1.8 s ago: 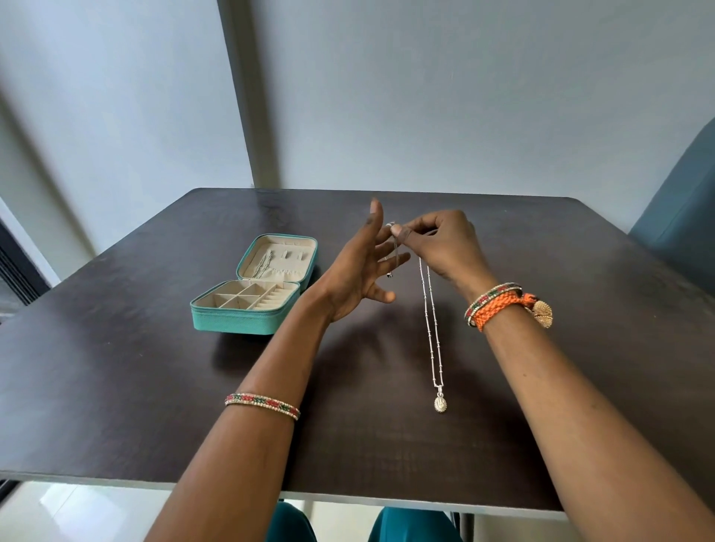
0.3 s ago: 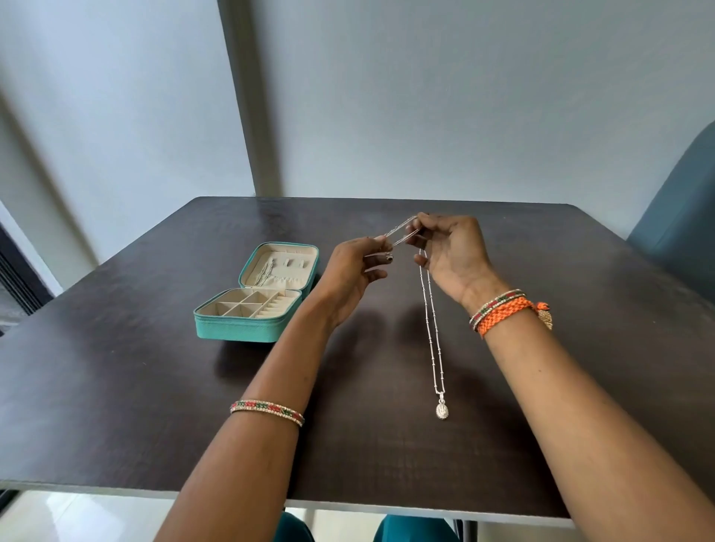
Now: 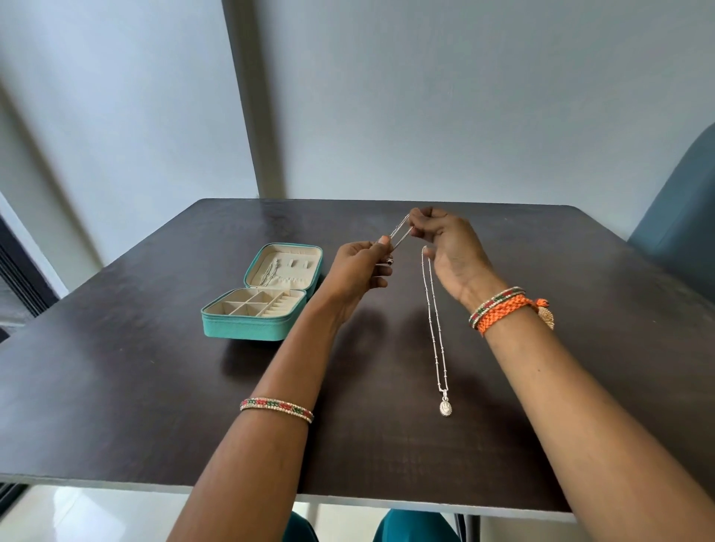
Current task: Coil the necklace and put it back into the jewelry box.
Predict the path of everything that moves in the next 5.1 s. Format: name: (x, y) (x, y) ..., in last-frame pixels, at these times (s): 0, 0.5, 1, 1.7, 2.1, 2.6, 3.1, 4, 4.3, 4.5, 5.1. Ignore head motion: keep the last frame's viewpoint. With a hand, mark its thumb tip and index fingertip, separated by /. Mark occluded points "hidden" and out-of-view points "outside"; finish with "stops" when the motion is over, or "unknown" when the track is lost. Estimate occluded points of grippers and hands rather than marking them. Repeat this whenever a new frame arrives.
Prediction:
turquoise jewelry box: (265, 298) (265, 298) (274, 301) (332, 318) (328, 318) (332, 319) (336, 317) (334, 318) (329, 317) stops
thin silver necklace with small dark pendant: (399, 232) (371, 236) (293, 255) (324, 278) (327, 277) (333, 278) (335, 277) (334, 282) (328, 281) stops
left hand: (386, 239)/(395, 252) (302, 218)/(314, 215) (266, 252)/(267, 260) (307, 245)/(309, 258) (315, 245)/(310, 253) (335, 256)/(315, 252) (338, 262)/(316, 249) (317, 245)/(312, 253) (307, 242)/(306, 248) (306, 243)/(304, 251) (306, 243)/(301, 255)
right hand: (408, 217)/(409, 221) (366, 208)/(374, 220) (286, 232)/(292, 242) (320, 249)/(325, 255) (331, 247)/(336, 254) (329, 232)/(345, 235) (332, 238)/(365, 241) (346, 273)/(335, 277) (338, 287)/(322, 294) (361, 263)/(340, 274) (348, 285)/(345, 297)

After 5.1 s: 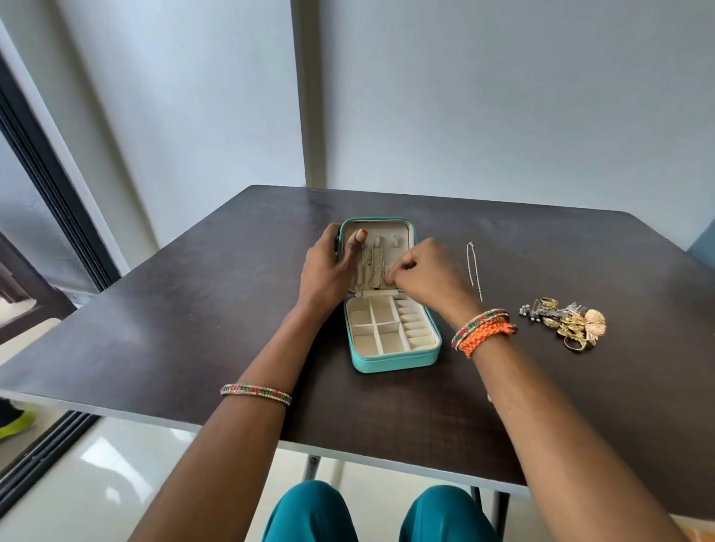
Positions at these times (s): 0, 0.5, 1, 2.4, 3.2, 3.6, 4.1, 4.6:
silver necklace with oval pendant: (475, 277) (475, 277) (475, 277) (487, 316) (474, 268) (479, 278) (477, 271) (478, 248)
left hand: (365, 229)/(355, 241) (356, 230)/(350, 241) (400, 201)/(402, 185) (473, 213)/(475, 238) (454, 181)/(481, 186) (487, 207)/(500, 230) (476, 227)/(487, 233) (443, 194)/(444, 207)
right hand: (398, 273)/(394, 284) (435, 239)/(414, 249) (498, 243)/(488, 238) (498, 215)/(495, 215) (465, 216)/(465, 215) (483, 208)/(482, 211) (498, 208)/(496, 217) (490, 214)/(493, 220)

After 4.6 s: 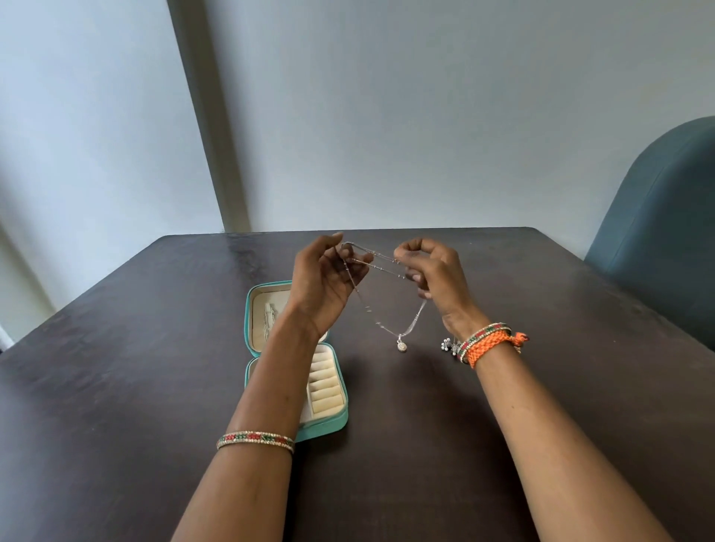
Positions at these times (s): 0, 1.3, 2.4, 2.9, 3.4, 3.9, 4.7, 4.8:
silver necklace with oval pendant: (385, 291) (391, 285) (372, 306) (380, 276) (361, 270) (311, 276) (297, 309) (301, 311)
left hand: (345, 238)/(344, 253) (376, 245)/(394, 274) (370, 261)/(379, 289) (368, 268)/(373, 270) (343, 274)/(344, 269) (227, 272)/(236, 287) (255, 264)/(261, 288) (256, 264)/(264, 288)
right hand: (396, 252)/(398, 259) (388, 261)/(388, 268) (378, 283)/(382, 287) (393, 255)/(390, 264) (365, 246)/(361, 249) (317, 241)/(311, 249) (298, 272)/(298, 282) (300, 275)/(300, 283)

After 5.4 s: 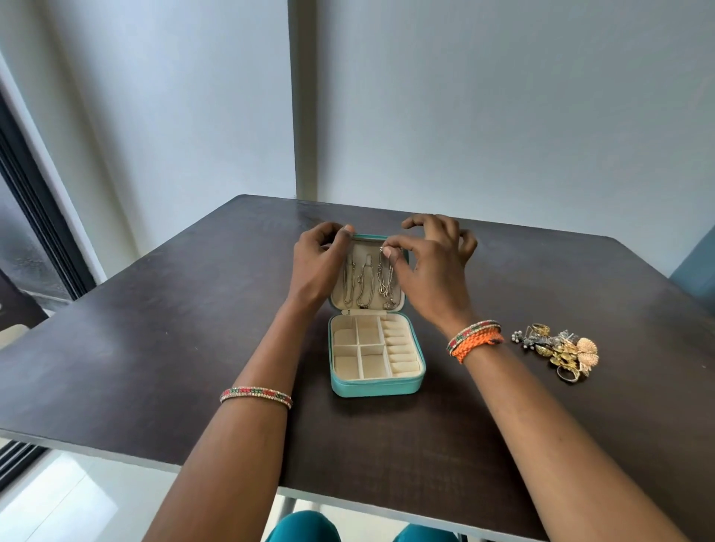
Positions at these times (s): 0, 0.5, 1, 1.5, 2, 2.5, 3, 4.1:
silver necklace with oval pendant: (387, 279) (390, 280) (392, 283) (393, 287) (392, 291) (393, 292) (391, 289) (412, 278)
right hand: (388, 249)/(384, 249) (388, 257)/(389, 252) (396, 258)/(392, 251) (411, 267)/(393, 263) (390, 296)/(392, 288) (390, 267)/(399, 270) (402, 268)/(403, 274) (425, 237)/(421, 243)

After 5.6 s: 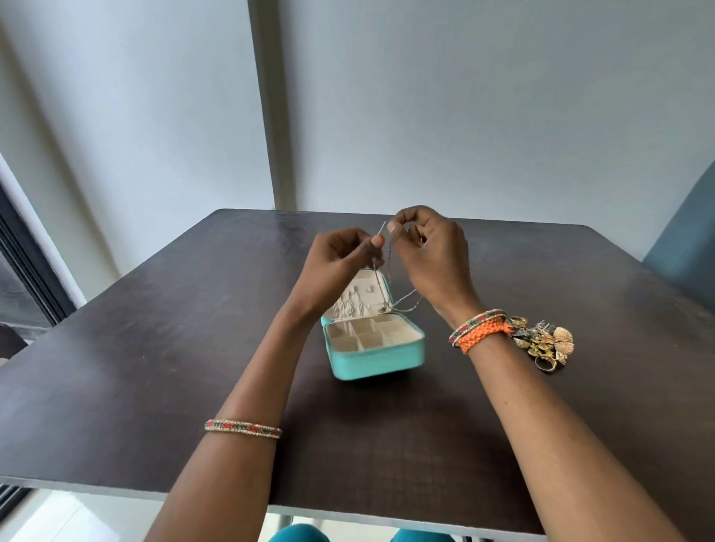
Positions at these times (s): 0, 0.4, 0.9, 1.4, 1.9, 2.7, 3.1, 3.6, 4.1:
silver necklace with oval pendant: (391, 274) (424, 248) (441, 215) (441, 256) (431, 276) (405, 241) (399, 256) (412, 268) (402, 274)
left hand: (382, 238)/(382, 259) (389, 225)/(410, 231) (368, 153)/(391, 130) (438, 161)/(460, 192) (447, 205)/(453, 222) (362, 213)/(369, 213) (381, 215)/(395, 221) (411, 226)/(427, 263) (415, 230)/(409, 251)
right hand: (391, 222)/(393, 232) (463, 210)/(466, 212) (556, 226)/(555, 223) (437, 194)/(436, 199) (461, 179)/(437, 200) (450, 226)/(451, 226) (406, 260)/(406, 268) (403, 248)/(408, 246) (393, 244)/(392, 241)

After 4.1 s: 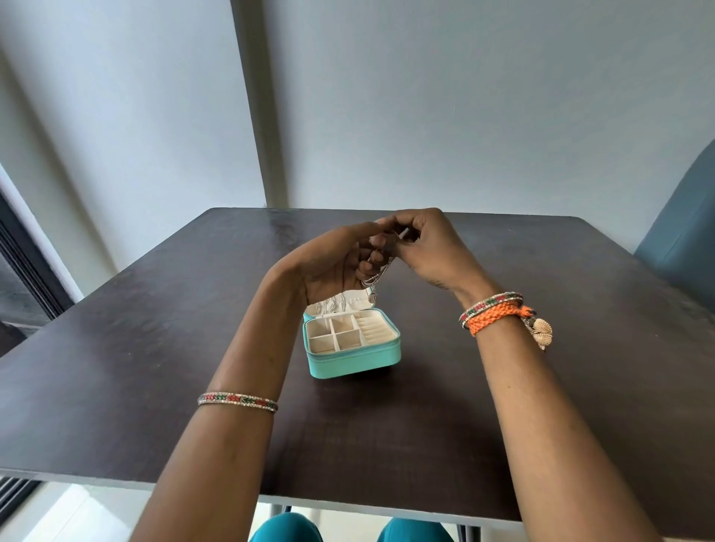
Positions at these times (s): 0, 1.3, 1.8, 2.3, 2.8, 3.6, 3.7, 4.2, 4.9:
silver necklace with oval pendant: (378, 268) (344, 267) (351, 236) (360, 266) (365, 274) (359, 281) stops
left hand: (389, 225)/(382, 246) (321, 229)/(336, 244) (305, 235)/(314, 228) (304, 257)/(306, 272) (313, 240)/(312, 258) (314, 240)/(312, 260) (314, 239)/(311, 259) (313, 238)/(310, 257) (315, 235)/(312, 252)
right hand: (370, 239)/(368, 236) (351, 250)/(362, 266) (349, 210)/(347, 225) (357, 235)/(349, 249) (360, 243)/(362, 258) (358, 255)/(358, 254) stops

